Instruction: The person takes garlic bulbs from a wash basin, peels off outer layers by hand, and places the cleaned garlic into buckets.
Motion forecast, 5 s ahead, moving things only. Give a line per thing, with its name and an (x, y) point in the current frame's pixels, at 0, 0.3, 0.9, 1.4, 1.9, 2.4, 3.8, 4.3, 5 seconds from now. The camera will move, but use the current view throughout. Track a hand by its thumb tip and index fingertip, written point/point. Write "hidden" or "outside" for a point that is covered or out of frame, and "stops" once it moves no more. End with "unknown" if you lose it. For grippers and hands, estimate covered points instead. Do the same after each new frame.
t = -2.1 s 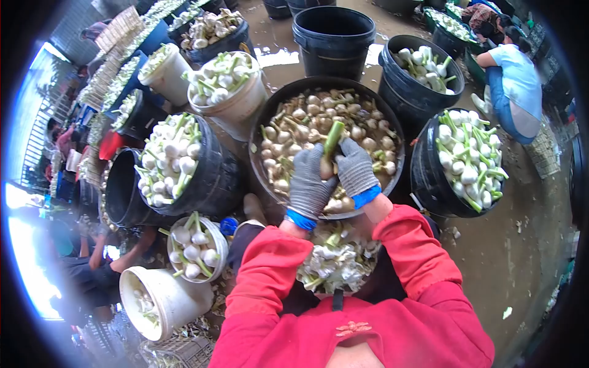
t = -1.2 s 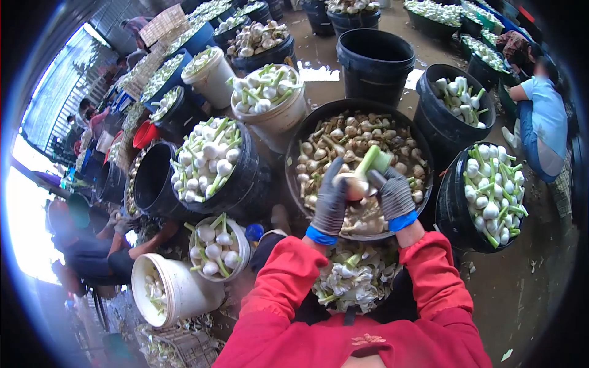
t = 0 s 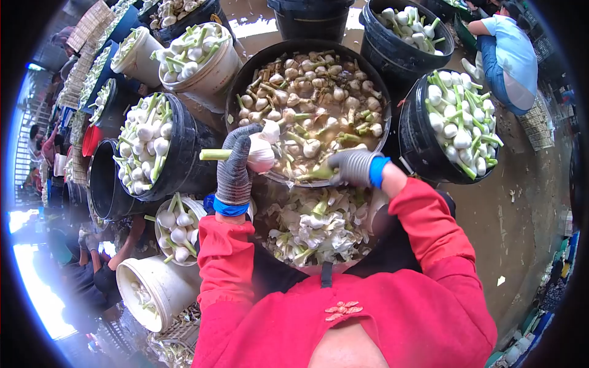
garlic bulb with green stalk: (255, 155) (274, 158) (275, 144) (245, 140) (278, 127) (228, 143) (174, 258) (183, 258) hidden
small metal knife: (300, 146) (302, 147) (305, 131) (306, 125) (308, 118) hidden (307, 180) (304, 205) hidden
left hand: (244, 138)/(255, 127) (274, 141)/(275, 131) (258, 132)/(262, 130) (211, 142)/(227, 130) (254, 146)/(248, 131) (192, 152)/(208, 132) (177, 255)/(168, 250) (188, 258)/(180, 257) (225, 269)/(218, 266)
right hand: (335, 182)/(334, 172) (292, 147)/(294, 138) (295, 129)/(296, 122) (304, 165)/(303, 158) (297, 114)/(295, 107) (296, 193)/(292, 188) (299, 177)/(300, 173) (296, 209)/(297, 200) (366, 150)/(363, 137)

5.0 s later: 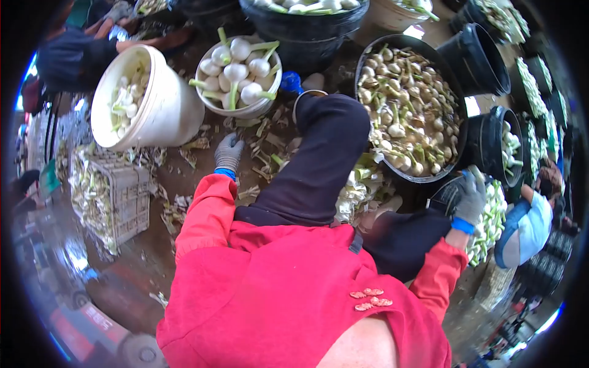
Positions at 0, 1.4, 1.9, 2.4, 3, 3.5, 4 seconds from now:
garlic bulb with green stalk: hidden (231, 118) (406, 183) (393, 172) (382, 165) (359, 183) (373, 193)
small metal knife: hidden hidden hidden (402, 184) hidden hidden (384, 184)
left hand: (241, 143)/(234, 135) (221, 128)/(218, 94) (387, 201)/(417, 203) (385, 164)/(393, 148) (392, 187)/(375, 141) (347, 159)/(374, 154) (380, 213)/(381, 166)
right hand: (469, 177)/(471, 168) (350, 126)/(352, 98) (404, 170)/(408, 152) (403, 178)/(396, 168) (382, 180)/(386, 166) (384, 169)/(393, 161) (381, 174)/(388, 155)

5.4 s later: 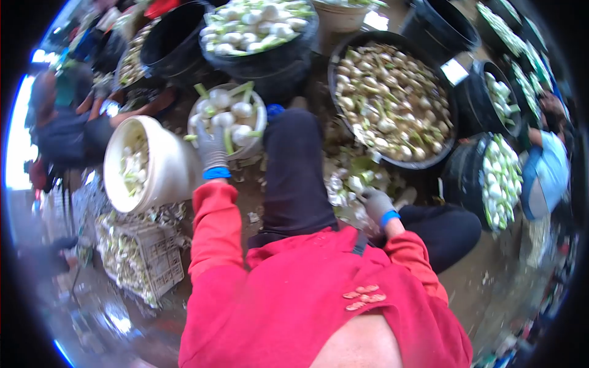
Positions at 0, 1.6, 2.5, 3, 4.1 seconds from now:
garlic bulb with green stalk: hidden (422, 94) (427, 89) (413, 89) (355, 57)
small metal knife: hidden hidden (444, 101) (436, 104) (473, 137)
left hand: (216, 125)/(209, 119) (432, 110)/(428, 84) (432, 94)/(422, 80) (402, 64)/(408, 75) (346, 45)/(354, 48)
right hand: (357, 199)/(361, 196) (430, 86)/(426, 83) (445, 93)/(438, 86) (435, 97)/(430, 94) (467, 132)/(467, 122)

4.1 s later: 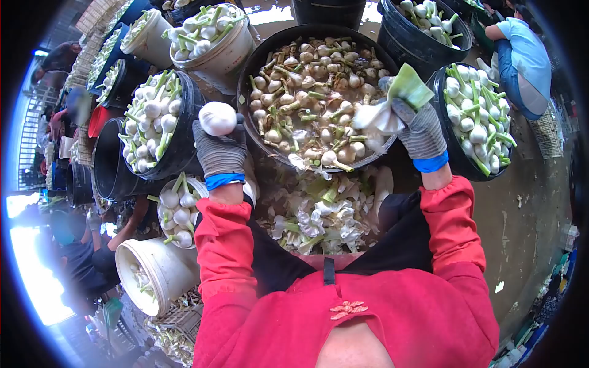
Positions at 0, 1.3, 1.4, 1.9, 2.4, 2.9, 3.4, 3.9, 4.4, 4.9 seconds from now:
garlic bulb with green stalk: (218, 119) (180, 238) hidden hidden hidden hidden hidden hidden hidden hidden
garlic bulb with green stalk: hidden hidden hidden hidden hidden hidden (278, 95) (304, 101) (303, 108) (302, 102)
small metal knife: (401, 109) hidden hidden hidden hidden hidden (299, 81) (312, 90) (331, 102) (333, 89)
left hand: (199, 119)/(214, 109) (206, 226)/(184, 217) (203, 222)/(189, 208) (245, 100)/(253, 92) (239, 98)/(248, 90) (236, 100)/(243, 92) (292, 119)/(258, 86) (319, 119)/(290, 83) (288, 113)/(299, 83) (273, 99)/(293, 87)
right hand: (387, 110)/(384, 95) (325, 216)/(313, 204) (322, 217)/(309, 205) (353, 147)/(359, 138) (267, 127)/(271, 119) (296, 106)/(294, 103) (289, 76)/(288, 79) (311, 90)/(308, 74) (318, 97)/(306, 82) (325, 81)/(320, 76)

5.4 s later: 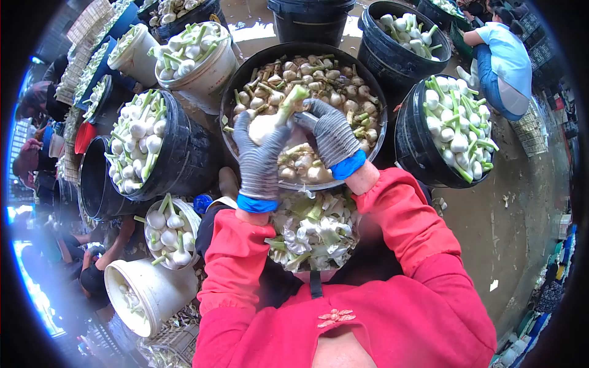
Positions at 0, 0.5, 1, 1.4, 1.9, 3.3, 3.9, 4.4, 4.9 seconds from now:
garlic bulb with green stalk: (270, 126) (304, 151) (275, 146) (278, 149) (261, 142) (268, 136) (235, 146) (209, 140) (145, 239)
small metal knife: (305, 121) (311, 132) (316, 144) (311, 140) (302, 135) (297, 129) (301, 132) hidden hidden
left hand: (283, 126)/(255, 114) (300, 157)/(302, 124) (275, 154)/(266, 124) (271, 144)/(272, 126) (213, 138)/(248, 121) (242, 127)/(254, 114) (194, 133)/(226, 114) (174, 143)/(203, 119) (154, 233)/(141, 228)
right hand: (296, 112)/(291, 110) (347, 76)/(344, 73) (310, 141)/(304, 126) (297, 136)/(286, 123) (291, 130)/(280, 114) (287, 124)/(281, 107) (290, 126)/(278, 116) (312, 246)/(294, 243) (301, 233)/(287, 221)

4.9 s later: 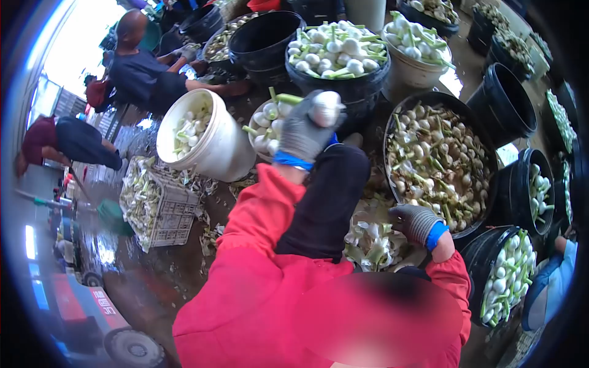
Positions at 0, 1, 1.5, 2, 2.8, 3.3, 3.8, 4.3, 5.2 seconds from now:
garlic bulb with green stalk: (323, 108) (278, 116) hidden hidden hidden hidden hidden hidden hidden
garlic bulb with green stalk: hidden hidden hidden hidden (457, 172) (458, 167) (462, 174) (460, 167) (476, 160)
small metal knife: hidden hidden hidden hidden (465, 174) (469, 173) (469, 175) (468, 177) (489, 179)
left hand: (339, 113)/(328, 99) (278, 116)/(276, 106) (347, 101)/(350, 84) (459, 163)/(463, 156) (457, 181)/(467, 156) (456, 184)/(466, 157) (459, 186)/(473, 164) (464, 183)/(469, 160) (466, 151)/(463, 145)
right hand: (396, 227)/(393, 211) (376, 242)/(378, 234) (377, 231)/(378, 223) (443, 215)/(445, 209) (464, 166)/(461, 164) (469, 166)/(468, 161) (467, 172)/(470, 164) (468, 169)/(469, 161) (490, 171)/(488, 165)

